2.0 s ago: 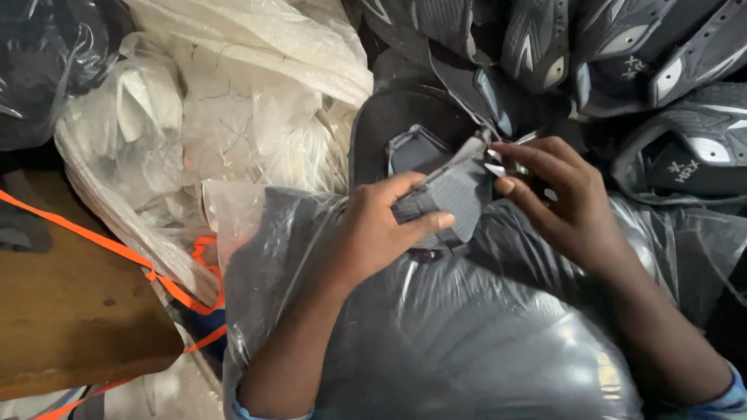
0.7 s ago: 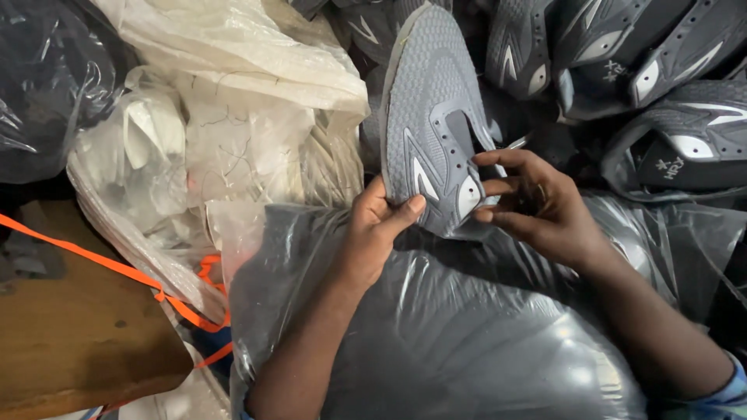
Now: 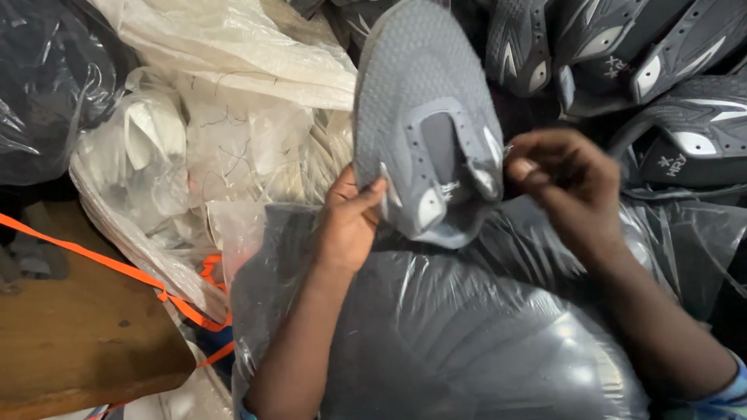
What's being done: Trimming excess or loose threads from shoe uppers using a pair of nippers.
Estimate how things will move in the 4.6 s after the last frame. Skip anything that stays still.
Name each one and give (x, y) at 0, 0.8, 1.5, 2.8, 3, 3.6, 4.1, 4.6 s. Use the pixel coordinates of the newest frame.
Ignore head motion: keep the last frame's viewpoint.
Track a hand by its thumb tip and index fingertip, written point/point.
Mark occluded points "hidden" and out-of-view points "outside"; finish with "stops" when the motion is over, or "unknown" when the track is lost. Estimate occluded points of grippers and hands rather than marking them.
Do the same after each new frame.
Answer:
grey shoe upper: (426, 123) (413, 169) (436, 194) (427, 254) (427, 256) (425, 260) (420, 250) (421, 254)
metal thread nippers: (519, 155) (533, 188) (547, 223) (455, 237) (456, 250) (457, 250) (451, 239) (430, 248)
left hand: (381, 187)/(381, 164) (344, 159)/(328, 133) (309, 171)/(385, 161) (421, 248)/(422, 239) (423, 239)/(419, 240) (427, 241)/(422, 241) (399, 251)/(401, 243) (398, 239)/(396, 239)
right hand: (520, 169)/(521, 143) (468, 198)/(468, 160) (506, 191)/(501, 194) (459, 254)/(449, 221) (452, 263)/(449, 243) (468, 264)/(456, 238) (452, 254)/(453, 232) (431, 264)/(427, 238)

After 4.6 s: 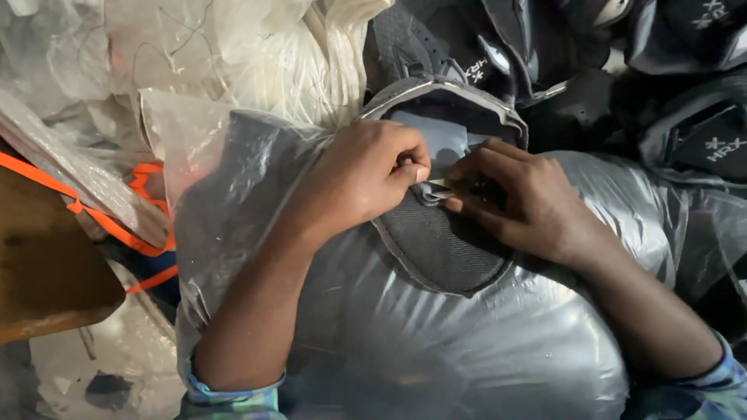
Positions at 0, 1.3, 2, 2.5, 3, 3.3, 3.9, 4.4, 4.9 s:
grey shoe upper: (448, 192) (448, 181) (444, 184) (466, 188) (466, 188) (466, 188) (466, 188) (466, 147) (498, 80)
metal thread nippers: (461, 188) (467, 196) (467, 184) (464, 181) (416, 167) (401, 161) (415, 171) (512, 126) (625, 74)
left hand: (424, 169)/(420, 168) (384, 175)/(383, 135) (389, 179)/(395, 185) (398, 114)/(401, 120) (410, 117)/(414, 121) (411, 116)/(416, 118) (335, 45)/outside (379, 87)/(380, 35) (404, 127)/(394, 37)
right hand: (460, 208)/(460, 173) (464, 209)/(459, 188) (445, 224)/(446, 166) (455, 206)/(444, 158) (420, 180)/(421, 157) (405, 176)/(411, 148) (413, 181)/(415, 163) (525, 127)/(560, 54) (601, 57)/(596, 48)

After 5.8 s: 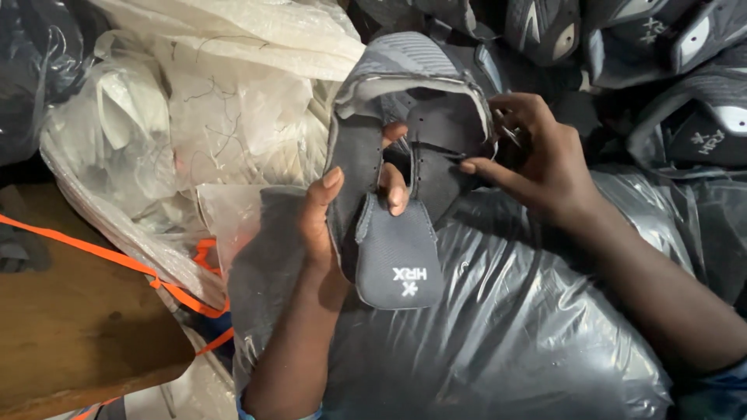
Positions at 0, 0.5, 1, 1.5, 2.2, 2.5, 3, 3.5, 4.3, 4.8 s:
grey shoe upper: (406, 163) (412, 161) (406, 160) (406, 162) (428, 153) (434, 159) (430, 159) (431, 159) (430, 166) (414, 145)
metal thread nippers: (509, 134) (535, 126) (531, 123) (532, 131) (564, 127) (539, 122) (535, 125) (534, 127) (507, 144) (565, 93)
left hand: (334, 171)/(397, 131) (336, 171)/(401, 126) (315, 164)/(392, 130) (331, 175)/(398, 128) (373, 172)/(361, 120) (385, 183)/(371, 116) (373, 186)/(361, 118) (378, 186)/(369, 118) (378, 192)/(370, 127) (355, 176)/(340, 125)
right hand: (471, 162)/(495, 101) (502, 139)/(496, 119) (492, 135)/(496, 101) (503, 140)/(501, 118) (522, 113)/(521, 100) (514, 124)/(517, 98) (503, 135)/(508, 115) (510, 129)/(512, 124) (495, 155)/(504, 138) (564, 91)/(569, 89)

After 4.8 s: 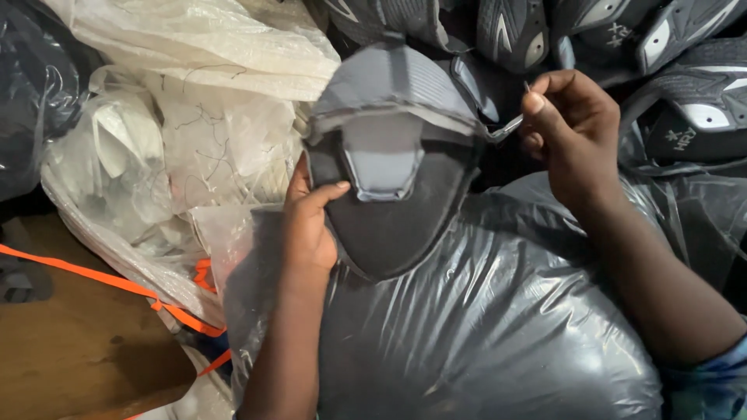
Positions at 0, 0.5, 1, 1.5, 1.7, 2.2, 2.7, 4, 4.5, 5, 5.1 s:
grey shoe upper: (391, 157) (382, 150) (388, 157) (385, 155) (391, 158) (388, 157) (372, 139) hidden hidden hidden hidden
metal thread nippers: (531, 99) (500, 125) (499, 127) (497, 128) (497, 129) (534, 104) (546, 95) hidden hidden hidden hidden
grey shoe upper: (633, 29) (633, 29) (633, 29) (633, 29) (633, 29) (633, 29) (633, 29) (633, 29) (633, 29) (625, 57) (641, 40)
left hand: (343, 190)/(326, 144) (331, 187)/(313, 138) (337, 190)/(321, 141) (334, 190)/(317, 143) (337, 191)/(322, 142) (336, 190)/(318, 140) (329, 181)/(302, 129) (382, 189)/(378, 143) (412, 181)/(411, 138) (403, 184)/(408, 142) (400, 179)/(408, 140)
right hand: (530, 98)/(534, 96) (493, 126)/(491, 116) (492, 136)/(490, 124) (491, 139)/(496, 125) (490, 143)/(496, 126) (526, 110)/(531, 105) (516, 103)/(529, 77) unknown

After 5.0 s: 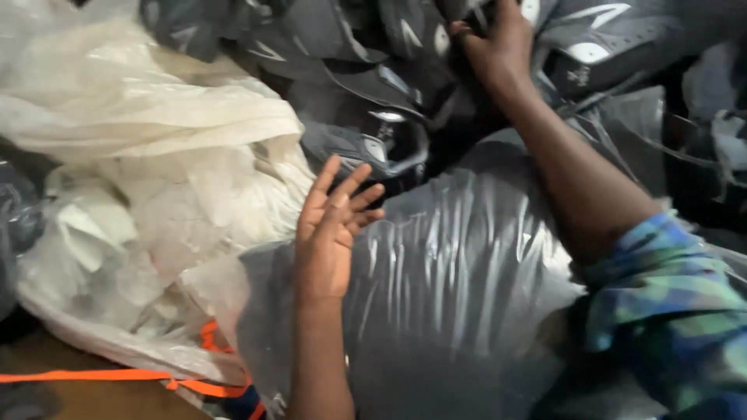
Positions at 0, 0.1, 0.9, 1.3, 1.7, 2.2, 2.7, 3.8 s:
metal thread nippers: hidden hidden hidden (444, 80) (423, 144) (402, 210) (422, 103) hidden
grey shoe upper: (496, 29) (501, 13) (360, 158) (414, 185) (347, 205) (357, 111) (288, 173) (303, 203)
left hand: (338, 195)/(334, 156) (333, 192)/(334, 155) (278, 248)/(323, 236) (419, 279)/(380, 287) (308, 262)/(310, 206) (378, 222)/(319, 164) (240, 202)/(271, 213) (286, 227)/(322, 233)
right hand: (458, 27)/(481, 2) outside/(468, 13) (494, 91)/(491, 105) (422, 95)/(431, 69) (422, 267)/(417, 272) (401, 229)/(392, 212) (425, 130)/(417, 103) (380, 119)/(366, 85)

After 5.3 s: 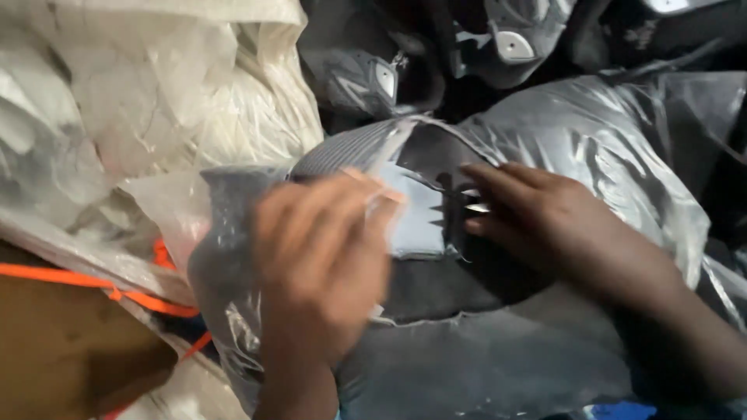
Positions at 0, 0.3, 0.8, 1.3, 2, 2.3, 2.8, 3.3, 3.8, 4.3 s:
metal thread nippers: (481, 202) (475, 190) (473, 210) (458, 208) (455, 220) (457, 234) (461, 233) (453, 217) (443, 242) (443, 239)
grey shoe upper: (426, 222) (406, 213) (412, 214) (400, 213) (403, 215) (401, 215) (394, 217) (400, 216) (399, 214) (403, 223)
left hand: (369, 206)/(380, 187) (440, 257)/(434, 208) (422, 209)/(411, 212) (432, 218)/(425, 222) (427, 222)/(422, 219) (429, 220)/(424, 214) (420, 222)/(414, 216) (410, 270)/(413, 276) (423, 241)/(416, 241) (360, 236)/(271, 138)
right hand: (472, 227)/(463, 172) (471, 211)/(467, 168) (469, 225)/(459, 194) (464, 229)/(456, 194) (457, 240)/(459, 210) (458, 254)/(455, 226) (462, 252)/(466, 228) (457, 235)/(448, 206) (459, 262)/(468, 232) (457, 258)/(446, 222)

